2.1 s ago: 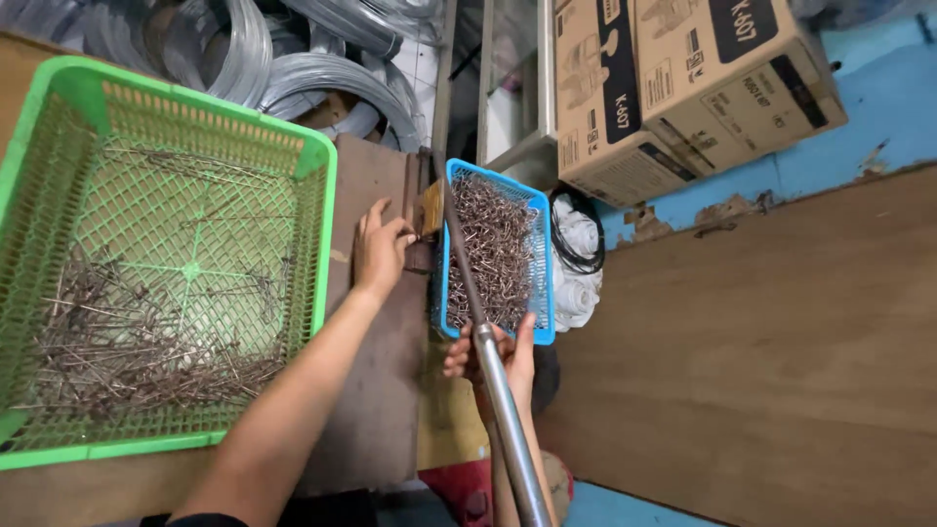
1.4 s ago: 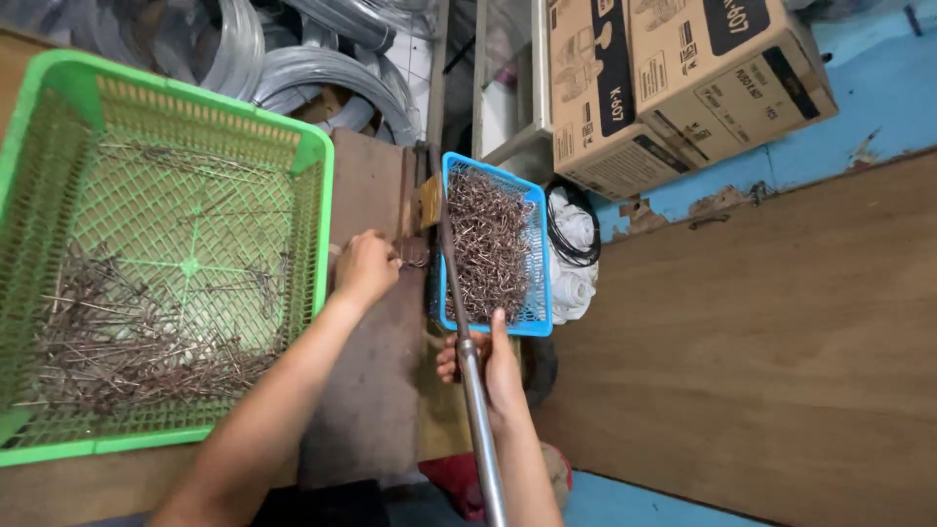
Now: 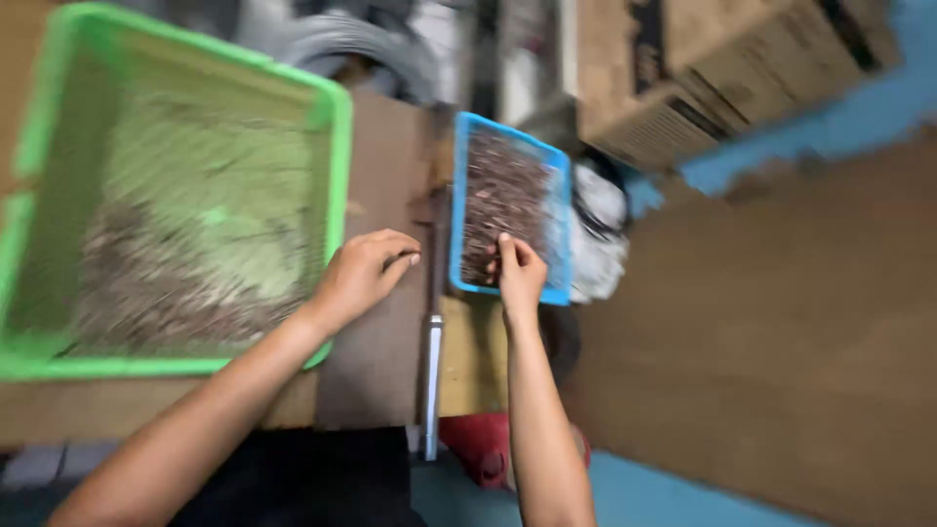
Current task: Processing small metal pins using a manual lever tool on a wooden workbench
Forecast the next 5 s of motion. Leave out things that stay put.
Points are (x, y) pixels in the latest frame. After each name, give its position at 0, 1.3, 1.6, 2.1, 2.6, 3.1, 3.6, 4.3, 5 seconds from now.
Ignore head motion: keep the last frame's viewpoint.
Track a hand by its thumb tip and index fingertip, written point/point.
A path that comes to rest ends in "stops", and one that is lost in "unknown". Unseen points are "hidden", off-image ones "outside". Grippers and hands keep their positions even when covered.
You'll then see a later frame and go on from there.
steel lever handle: (436, 321) (436, 321) (436, 321) (436, 321) (436, 321) (436, 321) (436, 321) (449, 326) (465, 313)
copper-colored wire pin: hidden hidden hidden hidden (238, 203) (303, 210) (369, 207) (417, 181) (422, 185)
left hand: (411, 262)/(422, 255) (169, 257)/(160, 254) (169, 257)/(164, 256) (165, 255)/(165, 249) (212, 204)/(213, 176) (290, 220)/(294, 201) (344, 209)/(348, 203) (399, 180)/(394, 177) (400, 178)/(389, 173)
right hand: (503, 237)/(495, 241) (195, 259)/(210, 256) (220, 246)/(233, 243) (214, 213)/(230, 209) (268, 201)/(267, 201) (312, 203)/(312, 211) (383, 209)/(386, 197) (457, 296)/(435, 318) (473, 285)/(449, 307)

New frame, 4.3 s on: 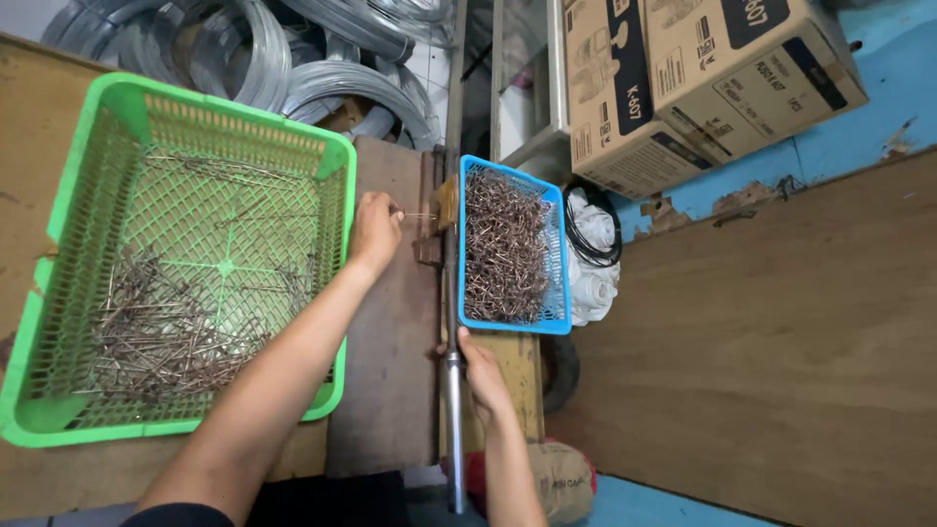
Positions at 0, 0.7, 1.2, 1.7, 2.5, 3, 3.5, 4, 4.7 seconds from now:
steel lever handle: (454, 357) (471, 346) (467, 344) (463, 347) (454, 347) (450, 350) stops
copper-colored wire pin: (417, 215) (421, 217) (421, 207) (430, 217) stops
left hand: (400, 215)/(395, 211) (400, 211)/(389, 206) (406, 198)/(397, 194) (417, 214)/(411, 210) (431, 217)/(425, 215) (432, 217)/(428, 215) stops
right hand: (460, 328)/(439, 349) (477, 318)/(454, 339) (474, 317)/(452, 338) (469, 322)/(448, 343) (456, 322)/(441, 342) (454, 323)/(437, 345) (455, 325)/(436, 347) (419, 341)/(433, 364) (423, 345)/(430, 361)

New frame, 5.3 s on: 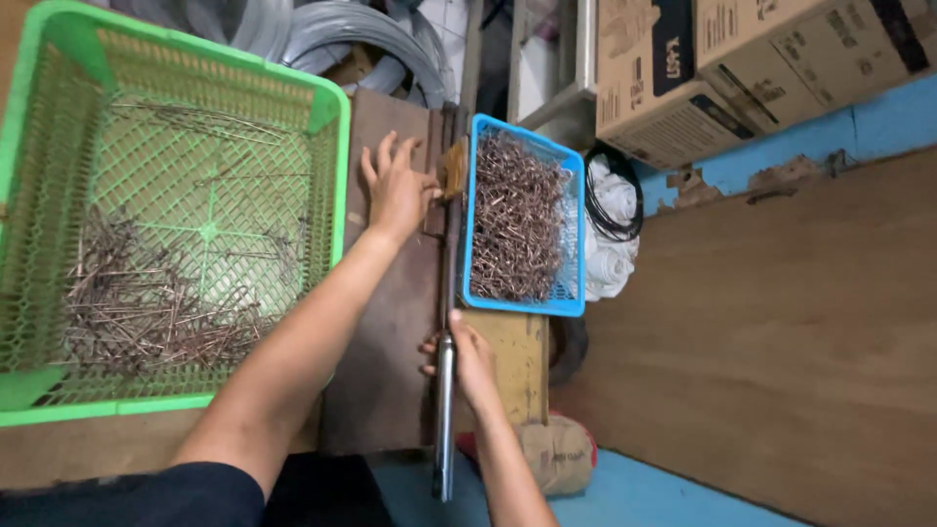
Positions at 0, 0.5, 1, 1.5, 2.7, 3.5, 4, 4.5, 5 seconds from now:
steel lever handle: (447, 340) (493, 316) (445, 339) (452, 332) stops
copper-colored wire pin: (439, 193) (451, 206) (441, 217) (502, 296) hidden hidden hidden hidden hidden
copper-colored wire pin: hidden hidden hidden hidden hidden hidden (254, 234) (347, 231) (417, 223)
left hand: (438, 194)/(435, 188) (442, 205)/(441, 201) (424, 230)/(422, 227) (492, 292)/(495, 285) (196, 281)/(192, 267) (197, 273)/(193, 255) (216, 217)/(221, 208) (315, 232)/(321, 218) (393, 229)/(394, 218)
right hand: (452, 310)/(439, 332) (518, 279)/(475, 316) (448, 312)/(431, 343) (514, 303)/(519, 295) (304, 267)/(305, 268) (261, 258)/(266, 246) (287, 235)/(286, 228) (371, 236)/(365, 227) (471, 292)/(477, 285)

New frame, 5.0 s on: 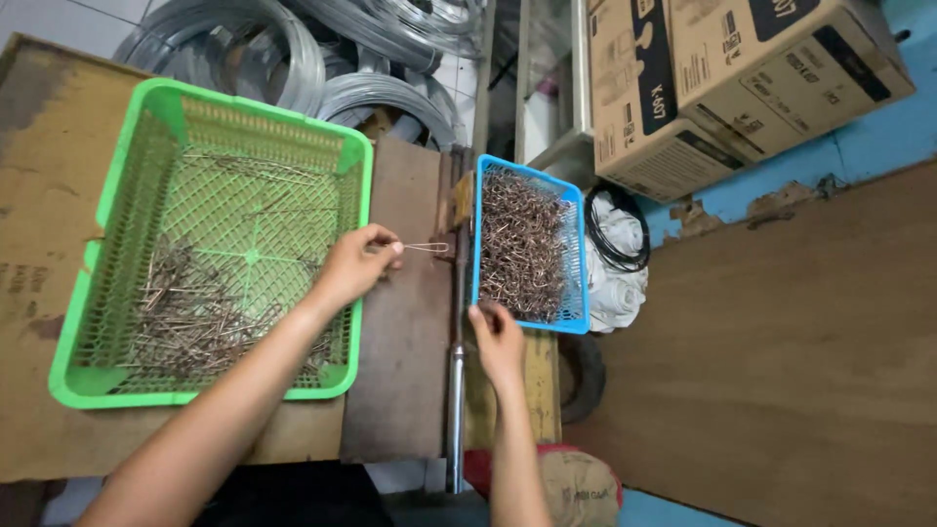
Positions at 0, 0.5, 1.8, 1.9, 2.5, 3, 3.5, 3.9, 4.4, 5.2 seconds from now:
steel lever handle: (458, 351) (488, 342) (462, 358) (463, 358) (458, 359) (457, 358) (455, 359) (495, 326) (492, 339) (448, 359)
copper-colored wire pin: (423, 247) (431, 219) (453, 223) (454, 226) (448, 214) (446, 214) (452, 222) (448, 228) (448, 254) (497, 326)
left hand: (403, 253)/(404, 244) (417, 218)/(415, 217) (449, 220)/(444, 218) (448, 222)/(447, 217) (448, 213)/(444, 210) (448, 213)/(446, 214) (449, 220)/(447, 217) (442, 228)/(441, 224) (439, 253)/(433, 251) (483, 323)/(483, 318)
right hand: (473, 309)/(480, 303) (512, 327)/(489, 346) (468, 336)/(441, 344) (466, 336)/(442, 350) (435, 358)/(444, 372) (440, 360)/(442, 373) (456, 339)/(443, 363) (506, 307)/(478, 339) (492, 318)/(475, 348) (513, 332)/(512, 328)

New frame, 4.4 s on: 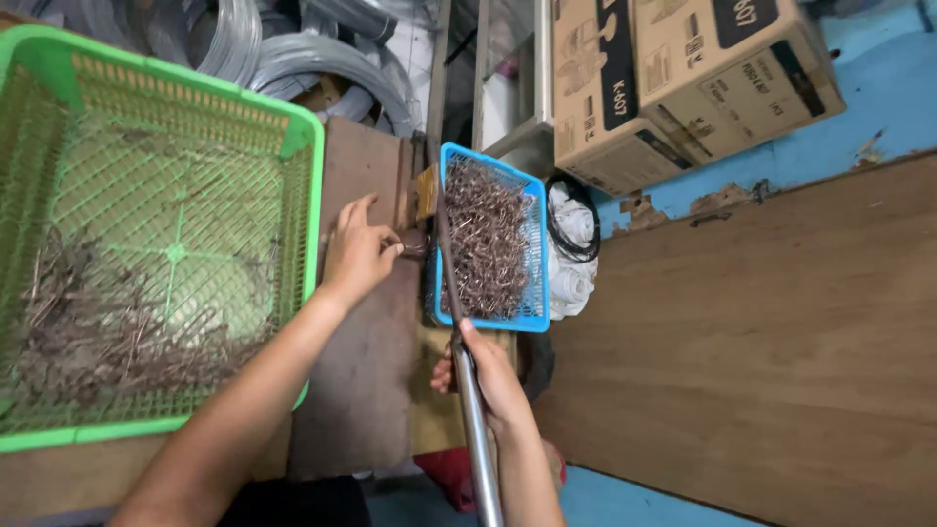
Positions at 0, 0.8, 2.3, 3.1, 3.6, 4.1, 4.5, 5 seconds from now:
steel lever handle: (461, 344) (413, 362) (413, 362) (413, 362) (413, 362) (420, 352) (454, 346) (453, 345)
copper-colored wire pin: (413, 250) (465, 327) hidden hidden hidden hidden hidden hidden
copper-colored wire pin: hidden hidden hidden (207, 255) (283, 244) (401, 221) (395, 208) (414, 211)
left hand: (404, 249)/(397, 246) (450, 324)/(451, 319) (175, 297)/(169, 276) (184, 261)/(185, 243) (249, 243)/(249, 231) (376, 217)/(376, 217) (377, 204)/(373, 200) (406, 208)/(402, 210)
right hand: (463, 323)/(444, 354) (481, 334)/(479, 329) (240, 284)/(254, 276) (228, 256)/(224, 248) (343, 270)/(358, 248) (433, 345)/(415, 346) (476, 331)/(451, 345) (474, 330)/(449, 347)

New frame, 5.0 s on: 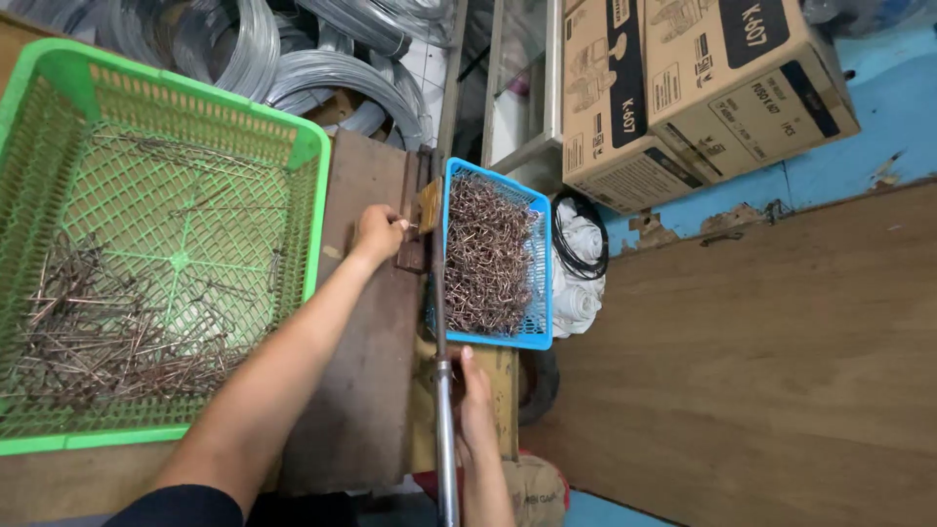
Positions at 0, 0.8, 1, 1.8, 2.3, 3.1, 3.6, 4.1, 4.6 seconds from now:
steel lever handle: (444, 365) (421, 370) (421, 370) (412, 367) (414, 368) (414, 360) (466, 352) (414, 373) (414, 372)
copper-colored wire pin: (414, 225) (419, 227) (418, 226) (413, 225) (414, 227) (415, 224) (417, 243) (392, 210) (449, 245)
left hand: (407, 223)/(403, 225) (412, 222)/(410, 218) (411, 225)/(410, 221) (411, 226)/(408, 221) (415, 221)/(411, 222) (411, 226)/(408, 219) (411, 241)/(409, 235) (379, 217)/(373, 221) (431, 243)/(427, 235)
right hand: (467, 350)/(441, 367) (426, 355)/(402, 367) (393, 353)/(409, 387) (390, 368)/(394, 386) (386, 370)/(388, 390) (403, 347)/(399, 372) (491, 318)/(448, 358) (413, 349)/(409, 360) (498, 318)/(523, 302)

